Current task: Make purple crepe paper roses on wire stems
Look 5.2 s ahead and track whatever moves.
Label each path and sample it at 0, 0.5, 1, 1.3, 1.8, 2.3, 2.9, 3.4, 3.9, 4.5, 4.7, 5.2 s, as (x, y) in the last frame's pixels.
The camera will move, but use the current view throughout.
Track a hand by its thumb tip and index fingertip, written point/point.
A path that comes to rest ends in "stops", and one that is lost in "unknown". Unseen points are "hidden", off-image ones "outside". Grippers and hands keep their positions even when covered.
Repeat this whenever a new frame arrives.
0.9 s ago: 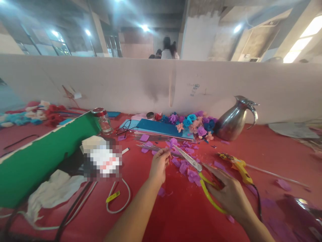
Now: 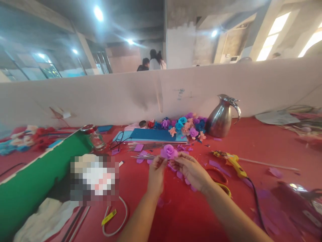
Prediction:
purple crepe paper rose on wire stem: (169, 153) (171, 154) (140, 145) (122, 148) (142, 147) (162, 151) (168, 152) (169, 154) (169, 156) (165, 155) (165, 155) (168, 155)
purple crepe paper petal: hidden hidden hidden (174, 170) (156, 164) (171, 158) (173, 157) (176, 159) (176, 161) (173, 164) (173, 164) (176, 159)
left hand: (169, 158)/(169, 157) (173, 160)/(171, 155) (146, 150)/(143, 150) (130, 151)/(126, 151) (147, 152)/(145, 154) (167, 159)/(162, 159) (172, 162)/(168, 157) (175, 163)/(170, 156) (174, 162)/(171, 154) (169, 161)/(166, 155) (168, 160)/(165, 154) (172, 161)/(168, 155)
right hand: (175, 157)/(175, 159) (190, 152)/(188, 154) (188, 158)/(186, 159) (173, 169)/(170, 174) (159, 166)/(158, 168) (172, 160)/(173, 162) (172, 160)/(173, 160) (174, 160)/(178, 159) (173, 160)/(174, 159) (178, 158)/(172, 157) (173, 161)/(169, 157) (176, 157)/(175, 159)

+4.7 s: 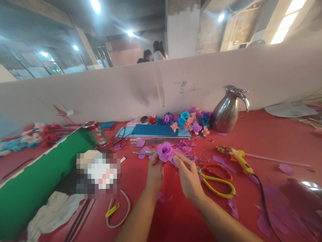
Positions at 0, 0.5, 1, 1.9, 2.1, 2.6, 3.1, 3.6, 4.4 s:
purple crepe paper rose on wire stem: (166, 152) (168, 152) (170, 154) (168, 151) (167, 147) (171, 148) (172, 150) (171, 150) (169, 152)
purple crepe paper petal: (174, 161) (177, 156) (180, 153) (176, 155) (174, 151) hidden hidden hidden (176, 156)
left hand: (169, 157)/(166, 151) (173, 158)/(169, 152) (173, 159)/(172, 155) (175, 159)/(172, 153) (173, 157)/(169, 155) (173, 158)/(170, 159) (173, 158)/(172, 158) (174, 159)/(172, 160) (173, 159)/(172, 154)
right hand: (173, 158)/(169, 154) (177, 154)/(176, 156) (178, 152)/(178, 156) (173, 156)/(172, 161) (174, 155)/(171, 154) (174, 157)/(175, 156) (178, 156)/(177, 154) (178, 158)/(172, 155) (175, 159)/(171, 157)

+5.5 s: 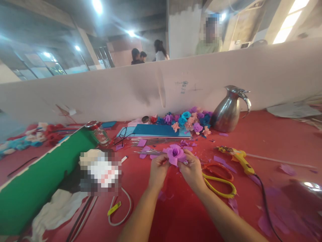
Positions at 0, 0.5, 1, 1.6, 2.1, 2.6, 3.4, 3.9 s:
purple crepe paper rose on wire stem: (174, 154) (169, 146) (169, 147) (166, 147) (165, 145) (170, 147) (172, 150) (172, 150)
purple crepe paper petal: hidden hidden hidden (175, 154) (183, 151) (177, 154) stops
left hand: (175, 160)/(176, 158) (171, 157)/(168, 154) (172, 156)/(169, 156) (170, 156)/(166, 157) (169, 155)/(165, 156) (170, 157)/(166, 157) (175, 158)/(170, 161) (174, 157)/(169, 159)
right hand: (177, 160)/(175, 164) (172, 157)/(171, 155) (178, 151)/(176, 156) (176, 153)/(176, 158) (188, 153)/(188, 155) (176, 157)/(175, 155) (177, 154)/(174, 154) (181, 153)/(177, 153)

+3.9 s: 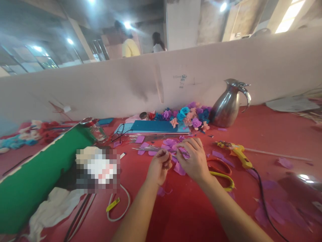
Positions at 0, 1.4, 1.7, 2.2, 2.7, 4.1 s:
purple crepe paper petal: (175, 151) hidden hidden hidden (169, 180) (169, 180)
right hand: (179, 149)/(175, 149) (175, 153)/(173, 152) (176, 152)/(174, 151) (172, 153)/(171, 154) (172, 153)/(173, 154) (171, 154)/(169, 152)

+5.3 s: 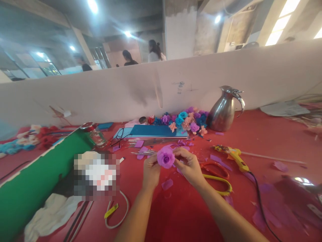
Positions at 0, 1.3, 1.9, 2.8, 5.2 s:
purple crepe paper rose on wire stem: (166, 157) (139, 144) (163, 149) (164, 151) (155, 155)
yellow hot glue gun: (234, 155) (234, 155) (234, 155) (234, 155) (219, 155)
purple crepe paper petal: hidden hidden (194, 169) (180, 169) (164, 169)
left hand: (166, 159)/(166, 161) (147, 148)/(145, 148) (168, 155)/(167, 156) (178, 163)/(175, 158) (165, 166)/(159, 166)
right hand: (171, 159)/(171, 160) (198, 167)/(197, 166) (195, 167)/(193, 164) (178, 162)/(178, 163) (221, 155)/(222, 158)

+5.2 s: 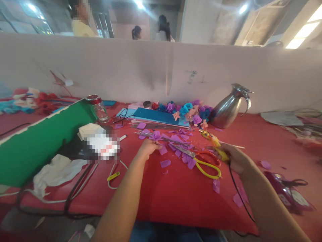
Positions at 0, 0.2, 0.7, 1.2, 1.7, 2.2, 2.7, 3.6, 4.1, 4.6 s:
purple crepe paper rose on wire stem: (157, 136) (157, 136) (161, 140) (163, 140) (163, 140) (163, 140) (165, 136) (162, 127) (166, 128) (166, 130)
yellow hot glue gun: (216, 144) (208, 147) (189, 152) (181, 154) (182, 153) (192, 147) (224, 145) (228, 144) stops
purple crepe paper petal: (163, 150) (162, 151) (163, 153) (163, 151) (163, 150) (163, 152) (170, 148) (179, 137) (177, 134) (175, 132)
left hand: (165, 148)/(158, 146) (163, 149)/(158, 148) (162, 151)/(160, 149) (162, 152)/(160, 150) (161, 155)/(160, 151) (161, 154)/(159, 150) (170, 149)/(165, 147) (166, 134)/(164, 137) (170, 135)/(169, 138) (173, 136)/(172, 137)
right hand: (218, 145)/(218, 148) (204, 147)/(203, 151) (183, 159)/(189, 162) (180, 159)/(181, 161) (181, 157)/(183, 159) (191, 151)/(193, 158) (221, 141)/(225, 146) (182, 134)/(183, 137) unknown

